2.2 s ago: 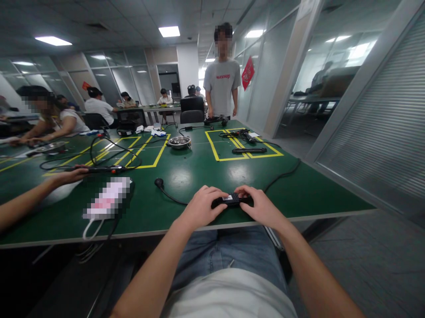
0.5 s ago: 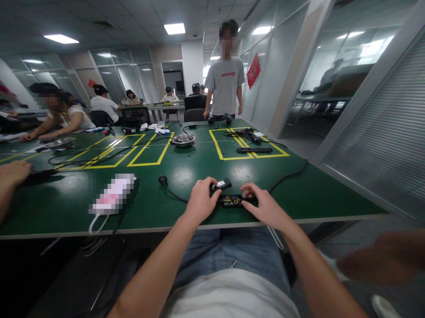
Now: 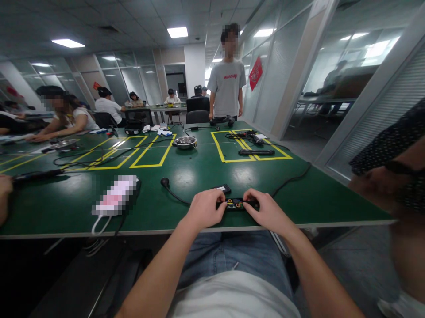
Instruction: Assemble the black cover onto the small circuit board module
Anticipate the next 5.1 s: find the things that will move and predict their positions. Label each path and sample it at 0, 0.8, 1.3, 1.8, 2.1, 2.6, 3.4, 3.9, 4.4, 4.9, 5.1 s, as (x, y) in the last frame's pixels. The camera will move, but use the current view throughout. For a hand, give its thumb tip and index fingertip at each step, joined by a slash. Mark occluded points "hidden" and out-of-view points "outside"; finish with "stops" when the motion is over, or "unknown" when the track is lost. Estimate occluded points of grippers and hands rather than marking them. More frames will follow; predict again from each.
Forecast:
black plastic cover with white label: (222, 190) (221, 189) (232, 193) (234, 202) (232, 198) (220, 188) (220, 188) (232, 195) (233, 200) (222, 190) (223, 190)
left hand: (224, 204)/(223, 205) (221, 195)/(225, 192) (228, 197)/(234, 191) (231, 208)/(238, 203) (228, 203)/(233, 196) (220, 200)/(222, 200) (217, 195)/(221, 193) (227, 199)/(233, 193) (231, 207)/(235, 200) (216, 193)/(218, 192) (218, 196)/(220, 197)
right hand: (243, 203)/(244, 204) (244, 200)/(244, 204) (245, 199)/(241, 195) (248, 208)/(238, 197) (248, 208)/(240, 196) (241, 204)/(242, 203) (244, 200)/(241, 203) (244, 199)/(240, 195) (244, 206)/(238, 197) (242, 203)/(241, 202) (241, 202)/(241, 202)

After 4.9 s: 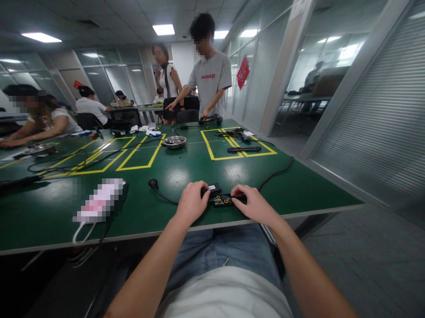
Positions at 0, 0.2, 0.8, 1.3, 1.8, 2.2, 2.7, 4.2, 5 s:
black plastic cover with white label: (212, 188) (212, 187) (212, 187) (210, 187) (209, 186) (222, 196) (221, 197) (211, 185) (222, 196)
left hand: (207, 191)/(209, 190) (209, 194)/(210, 195) (208, 197)/(211, 199) (208, 189)/(209, 185) (207, 190)/(208, 186) (218, 199)/(223, 194) (217, 205)/(222, 197) (208, 198)/(210, 199) (217, 201)/(223, 198)
right hand: (232, 200)/(231, 199) (231, 198)/(231, 198) (231, 195)/(230, 199) (230, 195)/(228, 196) (230, 195)/(227, 193) (235, 197)/(228, 189) (235, 201)/(228, 192) (231, 196)/(230, 199) (233, 193)/(228, 192)

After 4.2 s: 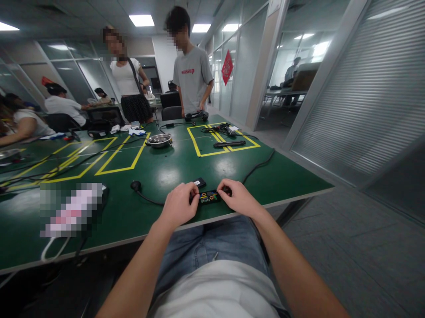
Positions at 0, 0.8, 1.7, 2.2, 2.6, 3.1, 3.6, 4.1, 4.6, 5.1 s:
black plastic cover with white label: (198, 183) (209, 192) (197, 185) (199, 185) (199, 185) (193, 184) (208, 194) (208, 194) (197, 182) (197, 184)
left hand: (196, 196)/(198, 196) (205, 198)/(211, 194) (191, 189)/(193, 188) (197, 194)/(197, 199) (197, 195)/(199, 191) (193, 187)/(197, 183) (204, 199)/(211, 195) (205, 200)/(210, 193) (194, 189)/(195, 186) (197, 197)/(196, 200)

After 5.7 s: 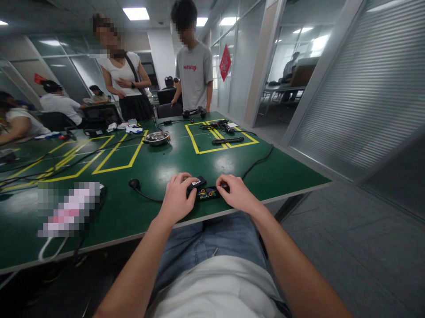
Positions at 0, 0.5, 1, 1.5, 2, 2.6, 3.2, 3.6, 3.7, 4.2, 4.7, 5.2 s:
black plastic cover with white label: (196, 183) (207, 187) (203, 183) (198, 182) (198, 182) (195, 181) (208, 190) (207, 190) (204, 187) (196, 182) stops
left hand: (193, 187)/(197, 183) (201, 191)/(206, 186) (198, 189)/(199, 186) (195, 194)/(195, 197) (194, 190)/(194, 195) (194, 185)/(197, 182) (204, 195)/(209, 193) (204, 197)/(208, 192) (200, 192)/(203, 186) (194, 191)/(194, 194) (197, 194)/(196, 198) (196, 193)/(195, 198)

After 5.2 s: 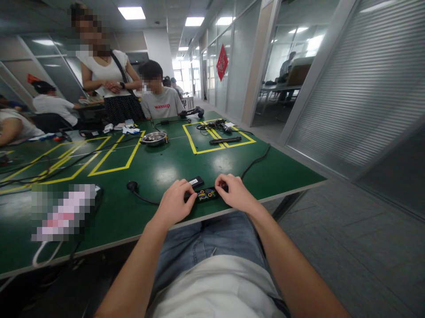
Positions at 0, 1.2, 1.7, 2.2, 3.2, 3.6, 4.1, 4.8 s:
black plastic cover with white label: (194, 182) (206, 188) (207, 190) (196, 183) (197, 182) (197, 183) (206, 190) (201, 183)
left hand: (194, 194)/(193, 198) (203, 194)/(209, 187) (204, 197)/(211, 190) (191, 188)/(193, 189) (192, 193)/(192, 197) (192, 186)/(195, 183) (200, 192)/(205, 188) (194, 189)/(197, 184)

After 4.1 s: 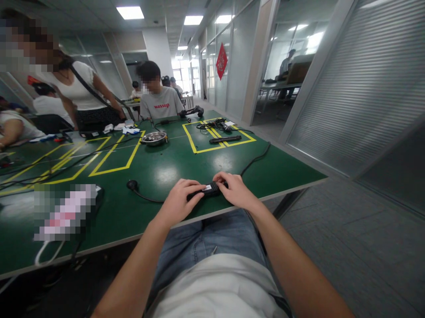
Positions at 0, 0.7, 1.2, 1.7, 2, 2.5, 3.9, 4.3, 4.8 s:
black plastic cover with white label: (207, 189) (201, 182) (198, 182) stops
left hand: (201, 192)/(206, 187) (195, 188)/(197, 184) (195, 193)/(195, 195) (193, 191)/(192, 197) (193, 191)/(198, 186) (190, 184)/(193, 179) (190, 186)/(194, 185) (195, 194)/(194, 197) (193, 191)/(191, 198)

